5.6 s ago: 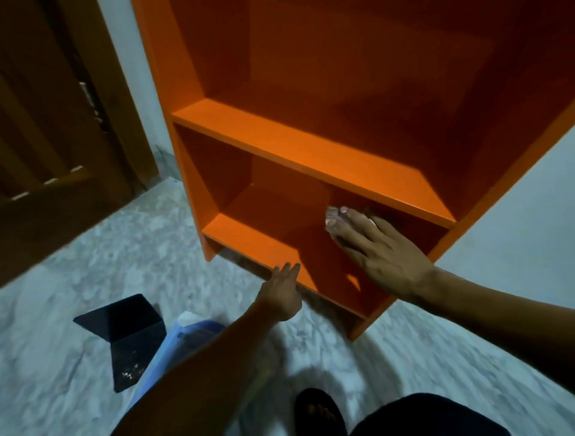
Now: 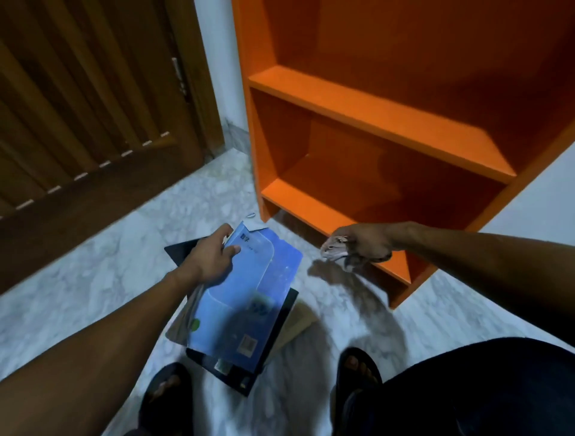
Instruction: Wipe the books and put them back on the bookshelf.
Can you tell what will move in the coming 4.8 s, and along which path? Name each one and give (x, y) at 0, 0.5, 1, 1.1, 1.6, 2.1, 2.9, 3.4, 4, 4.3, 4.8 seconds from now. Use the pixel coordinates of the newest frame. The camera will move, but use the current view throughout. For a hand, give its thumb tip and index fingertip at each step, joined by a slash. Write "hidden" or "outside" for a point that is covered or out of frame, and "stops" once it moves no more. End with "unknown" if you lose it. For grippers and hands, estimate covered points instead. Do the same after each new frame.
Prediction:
pink checked rag: (340, 251) (291, 195) (289, 153) (289, 146) (290, 109) (226, 172) (263, 112) (167, 217) (269, 255) (286, 262) (295, 191)
blue Chinese math textbook: (241, 297) (208, 210) (207, 186) (208, 188) (228, 218) (201, 195) (228, 220) (209, 196) (154, 185) (195, 208) (171, 215)
left hand: (238, 244)/(232, 245) (126, 146)/(132, 149) (141, 161)/(135, 127) (134, 164)/(138, 134) (170, 175)/(188, 157) (131, 165)/(155, 153) (173, 173)/(204, 177) (137, 177)/(181, 178) (68, 178)/(99, 168) (124, 183)/(146, 182) (185, 219)/(164, 191)
right hand: (347, 250)/(334, 236) (285, 148)/(264, 179) (263, 142)/(257, 132) (268, 134)/(269, 127) (304, 130)/(298, 89) (259, 208)/(228, 180) (262, 141)/(263, 97) (204, 245)/(166, 220) (276, 233)/(263, 244) (240, 213)/(228, 197) (195, 260)/(185, 238)

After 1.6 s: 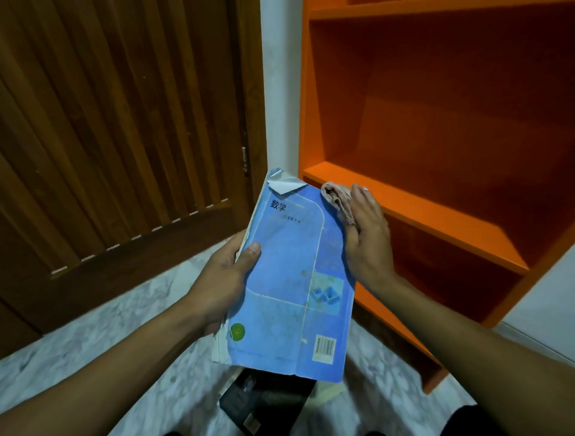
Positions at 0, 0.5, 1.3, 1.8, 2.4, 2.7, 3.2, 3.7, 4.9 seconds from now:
pink checked rag: (340, 201) (288, 242) (320, 202) (244, 271) (311, 312) (330, 319) (340, 261) (348, 212) (312, 210)
blue Chinese math textbook: (289, 277) (271, 257) (292, 278) (271, 256) (234, 245) (264, 267) (244, 270) (260, 280) (259, 298)
left hand: (255, 242)/(266, 230) (229, 232)/(243, 225) (256, 240)/(274, 245) (223, 239)/(250, 242) (179, 236)/(197, 230) (214, 242)/(227, 243) (250, 274)/(235, 249) (228, 243)/(237, 224) (239, 246)/(253, 250)
right hand: (349, 217)/(346, 189) (310, 271)/(289, 248) (317, 221)/(321, 192) (268, 296)/(242, 273) (318, 294)/(307, 302) (296, 274)/(287, 260) (260, 307)/(252, 289) (348, 206)/(357, 185) (310, 210)/(301, 189)

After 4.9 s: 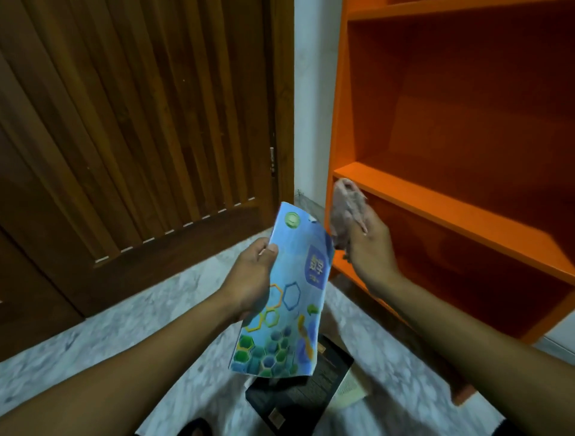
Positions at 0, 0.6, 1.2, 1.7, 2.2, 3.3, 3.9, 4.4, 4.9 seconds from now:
pink checked rag: (348, 209) (266, 315) (336, 305) (361, 239) (382, 176) (404, 185) (354, 276) (348, 277) (374, 264)
blue Chinese math textbook: (287, 295) (255, 257) (294, 256) (323, 188) (380, 88) (403, 110) stops
black Cyber Law book: (301, 394) (301, 394) (301, 394) (301, 394) (301, 394) (301, 394) (315, 373) (320, 374) (333, 279)
left hand: (273, 243)/(286, 248) (230, 235)/(244, 232) (261, 219)/(277, 218) (273, 233)/(280, 221) (330, 137)/(332, 131) (353, 144)/(348, 146) (307, 352)/(286, 345) (306, 345)/(292, 357) (286, 271)/(289, 275)
right hand: (345, 210)/(337, 188) (283, 326)/(261, 323) (319, 268)/(317, 254) (361, 198)/(354, 187) (400, 140)/(395, 145) (420, 152)/(416, 161) (360, 264)/(355, 256) (352, 263)/(351, 257) (383, 247)/(381, 243)

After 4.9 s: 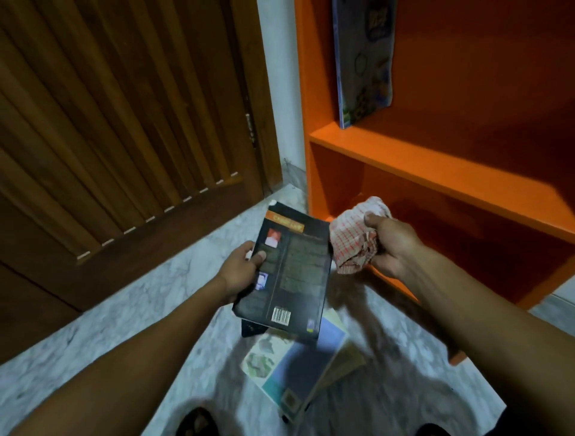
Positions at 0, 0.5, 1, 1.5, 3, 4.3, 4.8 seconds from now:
pink checked rag: (356, 237) (350, 183) (293, 263) (359, 209) (336, 291) (349, 247) (340, 182)
black Cyber Law book: (286, 272) (289, 260) (264, 218) (271, 237) (256, 209) (291, 245) (308, 255)
left hand: (263, 253)/(267, 257) (254, 234)/(261, 247) (221, 214)/(230, 220) (229, 217)/(239, 230) (203, 202)/(218, 201) (258, 225)/(248, 196) (277, 225)/(274, 189)
right hand: (363, 219)/(362, 214) (350, 191)/(347, 169) (320, 287)/(283, 263) (377, 189)/(366, 184) (320, 247)/(324, 264) (350, 219)/(342, 215) (348, 197)/(340, 158)

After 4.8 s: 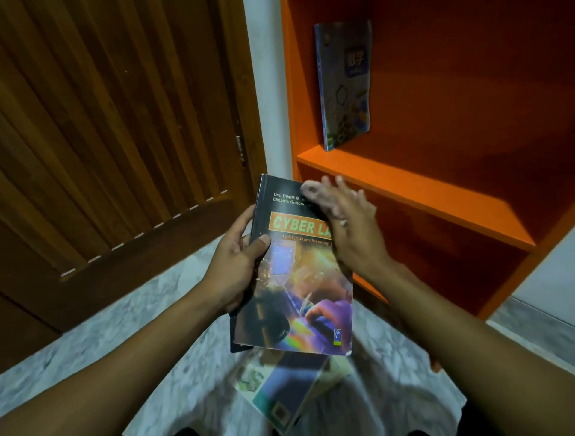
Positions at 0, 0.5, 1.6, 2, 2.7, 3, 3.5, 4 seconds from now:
pink checked rag: (325, 198) (274, 266) (268, 262) (263, 307) (335, 264) (343, 191) (375, 162) (374, 168)
black Cyber Law book: (296, 267) (232, 250) (264, 263) (242, 254) (270, 204) (296, 74) (354, 46) (358, 56)
left hand: (270, 237)/(267, 204) (218, 226)/(214, 202) (237, 240)/(246, 227) (215, 229)/(219, 214) (250, 224)/(253, 202) (268, 171)/(272, 156) (327, 114)/(329, 106) (325, 119)/(320, 116)
right hand: (333, 211)/(325, 176) (283, 287)/(269, 259) (262, 287)/(247, 264) (263, 290)/(260, 301) (319, 223)/(315, 221) (341, 145)/(344, 143) (386, 114)/(390, 111) (383, 123)/(387, 122)

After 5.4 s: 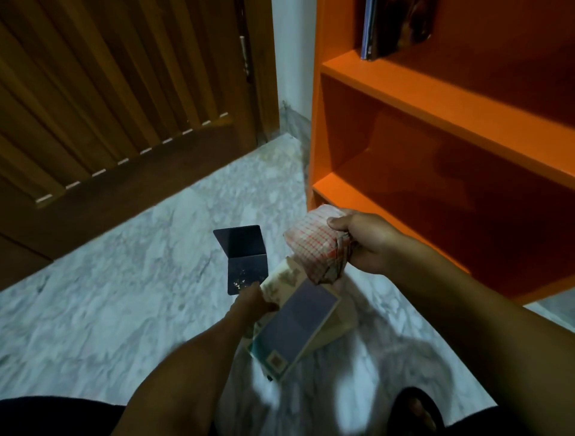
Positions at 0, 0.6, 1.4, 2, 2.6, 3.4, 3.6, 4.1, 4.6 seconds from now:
pink checked rag: (319, 243) (339, 212) (341, 161) (281, 276) (326, 140) (278, 283) (315, 265) (327, 251) (339, 235)
green and lavender 'kolam hias' book: (289, 319) (288, 292) hidden hidden hidden (39, 166) hidden hidden hidden
left hand: (277, 307)/(262, 289) (273, 257)/(278, 254) (231, 178)/(241, 173) (186, 160)/(192, 157) (275, 180)/(292, 180) (162, 145)/(165, 135) (166, 146)/(175, 137) (288, 160)/(236, 123) (226, 158)/(213, 119)
right hand: (329, 222)/(323, 213) (352, 192)/(335, 199) (328, 194)/(310, 143) (304, 267)/(281, 264) (295, 152)/(291, 109) (274, 247)/(264, 250) (320, 214)/(297, 218) (280, 225)/(276, 226) (328, 201)/(323, 198)

